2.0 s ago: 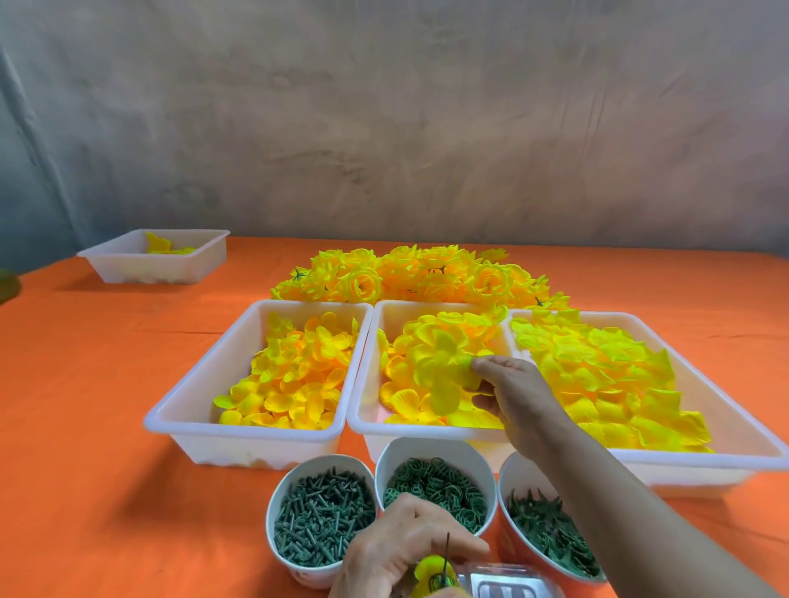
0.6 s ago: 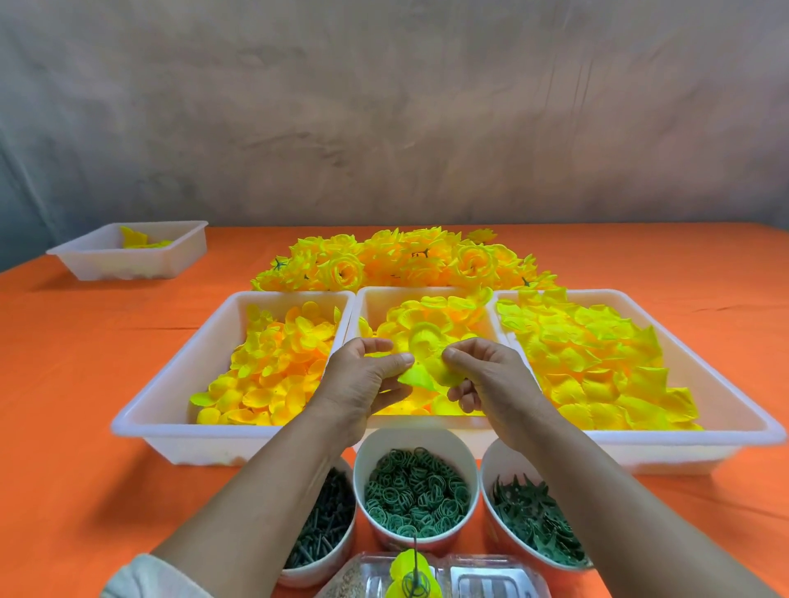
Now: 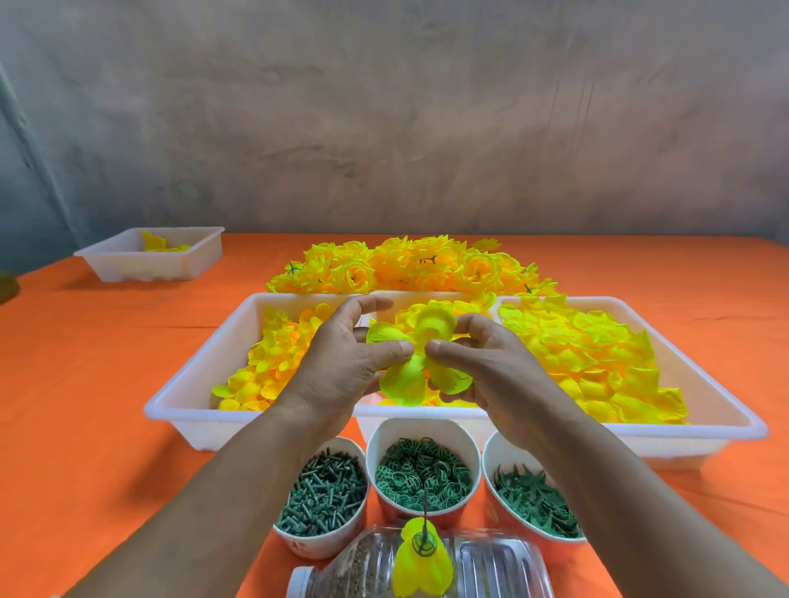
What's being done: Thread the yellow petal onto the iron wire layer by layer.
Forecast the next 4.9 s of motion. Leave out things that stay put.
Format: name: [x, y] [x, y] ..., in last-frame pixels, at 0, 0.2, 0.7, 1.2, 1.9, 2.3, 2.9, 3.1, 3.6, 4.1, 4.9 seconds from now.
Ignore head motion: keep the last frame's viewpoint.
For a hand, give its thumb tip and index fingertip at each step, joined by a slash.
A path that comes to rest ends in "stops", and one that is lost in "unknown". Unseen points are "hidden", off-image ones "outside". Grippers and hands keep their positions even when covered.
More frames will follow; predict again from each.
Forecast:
yellow rounded four-lobed petal: [419, 354] [417, 360] [426, 429] [428, 484] [426, 491] [427, 494] [429, 499] [428, 498] [431, 503] [432, 503] [428, 527]
left hand: [412, 346]/[398, 299] [410, 351]/[407, 304] [441, 456]/[427, 392] [427, 497]/[435, 453] [426, 509]/[437, 461] [433, 524]/[434, 459] [433, 542]/[439, 462] [433, 540]/[437, 460] [430, 549]/[439, 460] [425, 524]/[440, 468] [429, 563]/[437, 492]
right hand: [422, 343]/[431, 333] [420, 352]/[424, 334] [436, 422]/[420, 384] [438, 476]/[417, 434] [435, 485]/[415, 448] [436, 493]/[416, 454] [437, 498]/[422, 448] [435, 497]/[419, 447] [437, 505]/[424, 449] [432, 485]/[415, 446] [428, 509]/[421, 471]

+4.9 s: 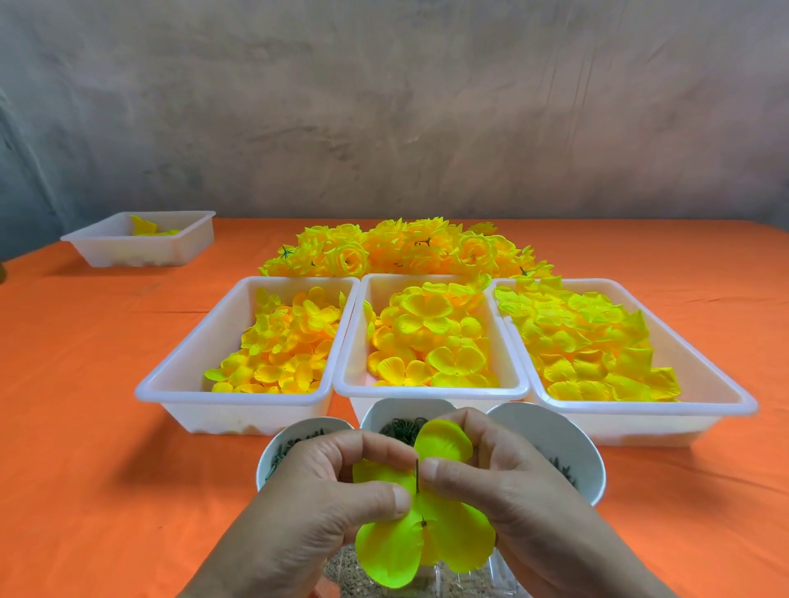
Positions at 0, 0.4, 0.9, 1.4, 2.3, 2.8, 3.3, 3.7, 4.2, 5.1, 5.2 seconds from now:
yellow rounded four-lobed petal: [419, 501] [419, 509] [418, 522] [420, 534] hidden hidden [409, 577] stops
yellow rounded four-lobed petal: [425, 308] [425, 308] [425, 308] [425, 308] hidden hidden hidden [439, 378] [410, 453] [416, 463] [418, 465]
left hand: [420, 534]/[428, 467] [416, 537]/[424, 478] [411, 535]/[420, 500] [488, 531]/[475, 486] unknown
right hand: [419, 483]/[413, 447] [417, 491]/[416, 438] [419, 497]/[419, 453] [475, 407]/[469, 397] unknown

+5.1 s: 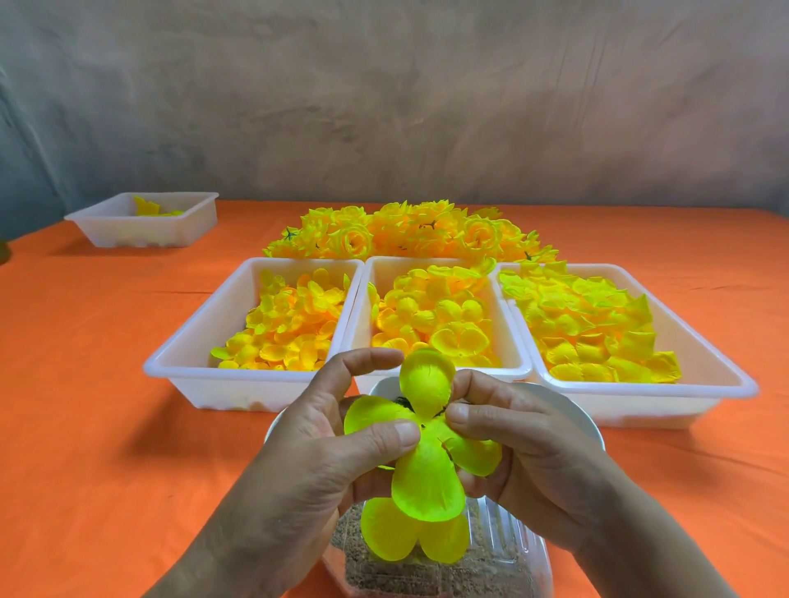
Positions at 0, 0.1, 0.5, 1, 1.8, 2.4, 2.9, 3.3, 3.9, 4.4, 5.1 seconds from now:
yellow rounded four-lobed petal: [424, 430] [426, 431] [425, 436] [422, 438] [422, 439] [424, 440] [424, 440] [423, 446] [421, 481] [427, 499] [432, 519]
left hand: [425, 446]/[415, 357] [433, 454]/[418, 345] [422, 454]/[441, 409] [425, 465]/[429, 399] [422, 473]/[423, 402] [423, 487]/[422, 412] [424, 472]/[423, 413] [433, 483]/[426, 429] [429, 471]/[426, 458] [417, 470]/[408, 398] [485, 494]/[475, 495]
right hand: [442, 419]/[419, 399] [446, 415]/[423, 396] [436, 433]/[408, 406] [427, 431]/[402, 404] [427, 433]/[407, 401] [427, 436]/[407, 406] [427, 446]/[407, 403] [428, 436]/[410, 409] [420, 457]/[425, 432] [433, 428]/[442, 430] [486, 386]/[486, 398]

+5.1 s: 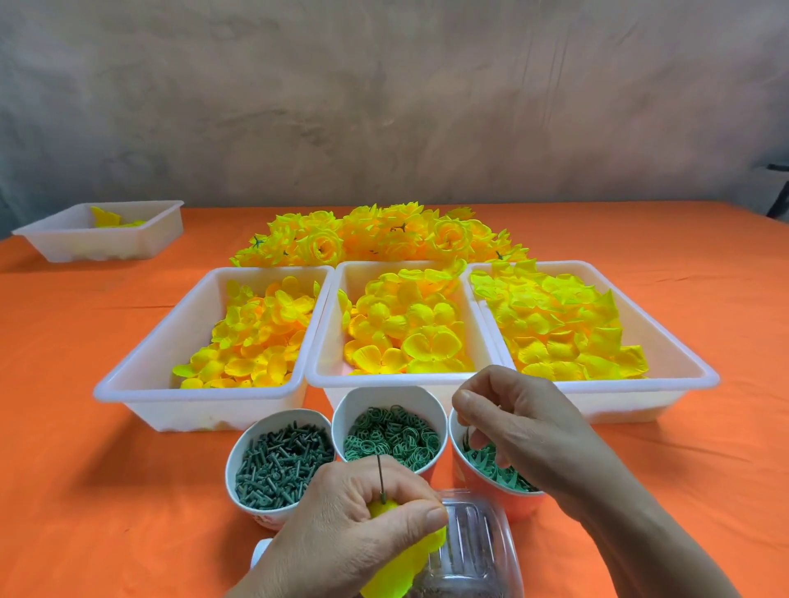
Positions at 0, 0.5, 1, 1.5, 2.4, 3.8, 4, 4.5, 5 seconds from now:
yellow rounded four-lobed petal: [397, 540] [395, 528] [392, 515] [395, 540] outside stops
yellow pointed four-lobed petal: hidden hidden [511, 279] [463, 310] [418, 381] [374, 445] [379, 449] [377, 463] [377, 461]
right hand: [452, 395]/[452, 406] [531, 301]/[536, 287] [526, 292]/[521, 277] [458, 302]/[460, 302] [420, 383]/[426, 375] [372, 466]/[381, 437] [399, 450]/[389, 440] [390, 471]/[383, 452] [396, 467]/[385, 448]

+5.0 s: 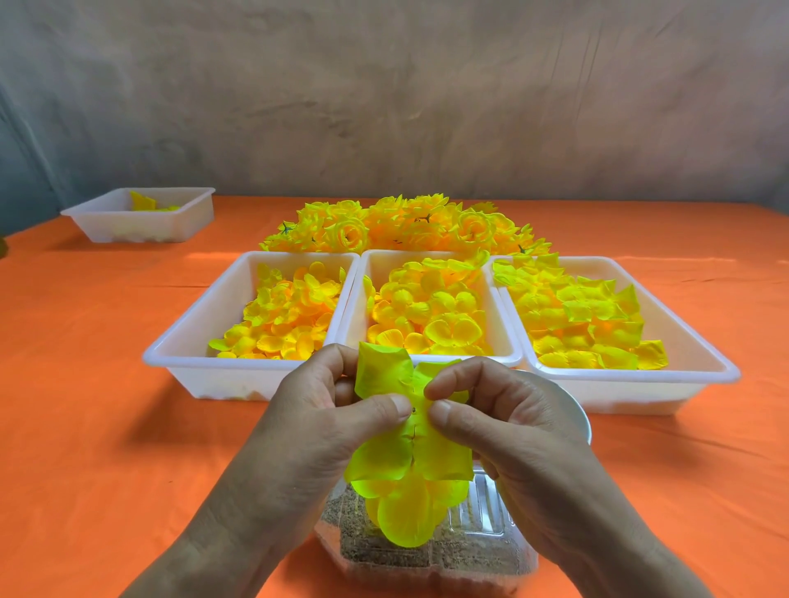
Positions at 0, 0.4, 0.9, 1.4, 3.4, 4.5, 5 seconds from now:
yellow pointed four-lobed petal: [412, 415] [413, 432] [414, 457] [414, 477] hidden [413, 506] [413, 506]
yellow pointed four-lobed petal: hidden hidden hidden hidden hidden [443, 321] [402, 337]
left hand: [411, 412]/[409, 372] [407, 428]/[413, 391] [407, 454]/[396, 413] [402, 457]/[377, 392] unknown
right hand: [428, 421]/[420, 404] [430, 432]/[418, 416] [421, 451]/[414, 445] [422, 453]/[416, 447] unknown

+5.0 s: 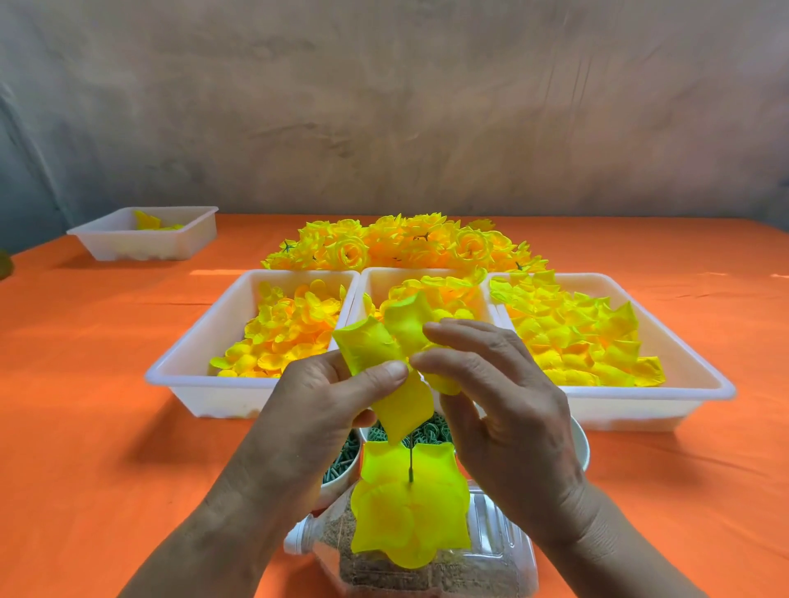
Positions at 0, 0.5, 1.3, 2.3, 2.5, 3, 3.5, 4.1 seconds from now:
yellow pointed four-lobed petal: [399, 358] [405, 363] [410, 419] [411, 434] [411, 434] [411, 456] [411, 477] [411, 479]
left hand: [403, 366]/[414, 348] [396, 374]/[414, 348] [403, 431]/[421, 434] [402, 437]/[428, 412] [403, 437]/[428, 413] [406, 469]/[405, 435] [412, 482]/[399, 440] [401, 464]/[385, 437]
right hand: [451, 365]/[423, 350] [441, 334]/[428, 309] [420, 412]/[402, 381] [417, 427]/[395, 390] [407, 429]/[397, 393] [407, 443]/[403, 405] [413, 451]/[410, 409] [415, 442]/[417, 401]

